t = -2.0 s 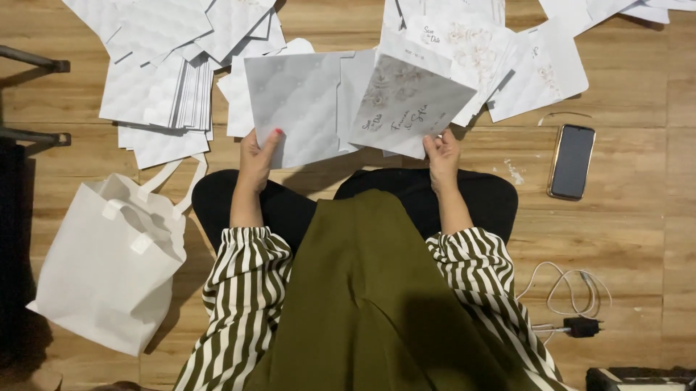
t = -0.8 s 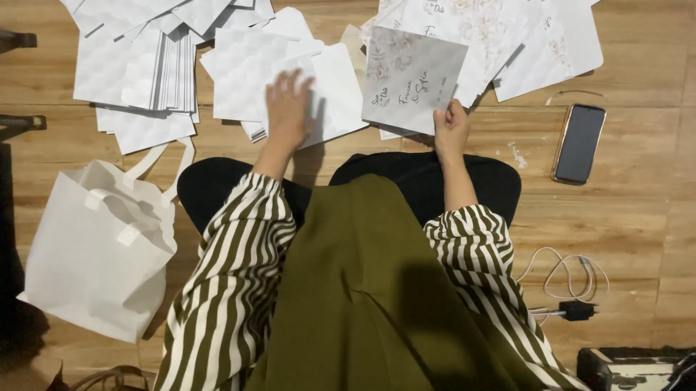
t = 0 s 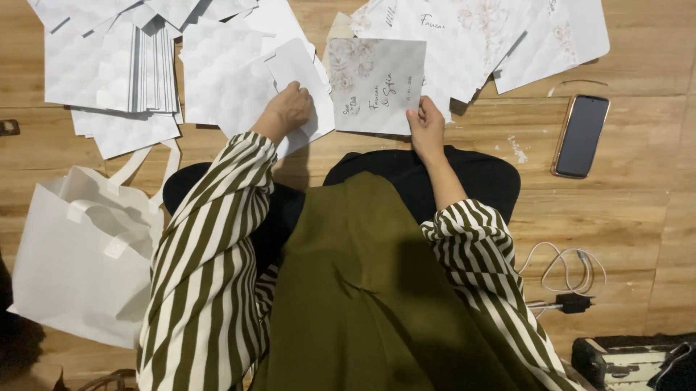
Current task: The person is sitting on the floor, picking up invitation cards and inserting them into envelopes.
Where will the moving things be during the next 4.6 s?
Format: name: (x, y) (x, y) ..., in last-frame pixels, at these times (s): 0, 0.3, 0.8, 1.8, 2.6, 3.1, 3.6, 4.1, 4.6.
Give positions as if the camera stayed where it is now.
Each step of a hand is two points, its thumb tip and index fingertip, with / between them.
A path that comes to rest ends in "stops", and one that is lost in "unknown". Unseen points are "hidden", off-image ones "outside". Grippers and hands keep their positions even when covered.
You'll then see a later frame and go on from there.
floral invitation card: (376, 86) (370, 87) (378, 90) (370, 98) (366, 115) (378, 111) (388, 106) (414, 96) (415, 89)
white quilted-pattern envelope: (266, 100) (270, 110) (277, 103) (302, 112) (314, 116) (321, 113) (327, 112) (340, 96) (335, 85)
left hand: (290, 108)/(293, 112) (304, 119)/(301, 127) (311, 115)/(309, 118) (331, 121)/(338, 126) (337, 123)/(343, 125) (342, 122)/(348, 125) (353, 122)/(359, 125) (365, 113)/(373, 120) (361, 99)/(369, 106)
right hand: (411, 111)/(409, 101) (409, 112)/(405, 103) (413, 119)/(411, 107) (411, 115)/(410, 109) (406, 119)/(405, 116) (419, 119)/(421, 114) (440, 116)/(443, 111) (458, 110)/(458, 104) (462, 105)/(469, 99)

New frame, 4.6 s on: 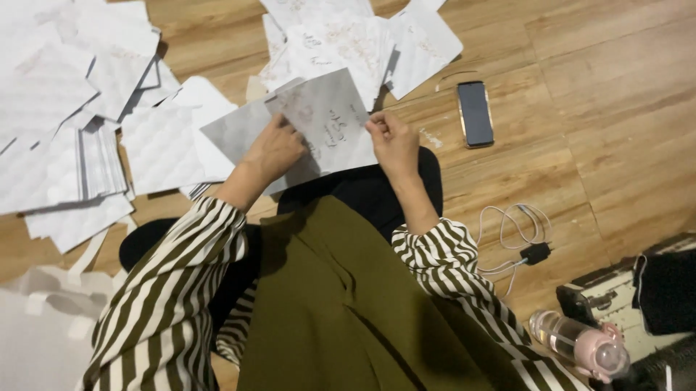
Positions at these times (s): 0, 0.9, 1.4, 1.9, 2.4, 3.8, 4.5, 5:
floral invitation card: (325, 125) (306, 128) (315, 138) (329, 142) (318, 148) (327, 157) stops
white quilted-pattern envelope: (261, 140) (266, 149) (270, 161) (281, 155) (268, 158) (293, 166) (292, 168) (285, 169)
left hand: (287, 146)/(296, 150) (309, 140)/(305, 143) (306, 156)/(309, 157) (310, 160)/(322, 154) (227, 175)/(234, 166) (243, 175)/(255, 169) (242, 179)/(252, 173) (239, 179)/(252, 174)
right hand: (366, 127)/(369, 121) (341, 141)/(342, 122) (348, 145)/(348, 139) (359, 151)/(359, 146) (347, 157)/(345, 154) (349, 157)/(345, 157) (345, 157)/(344, 158) (351, 154)/(352, 153)

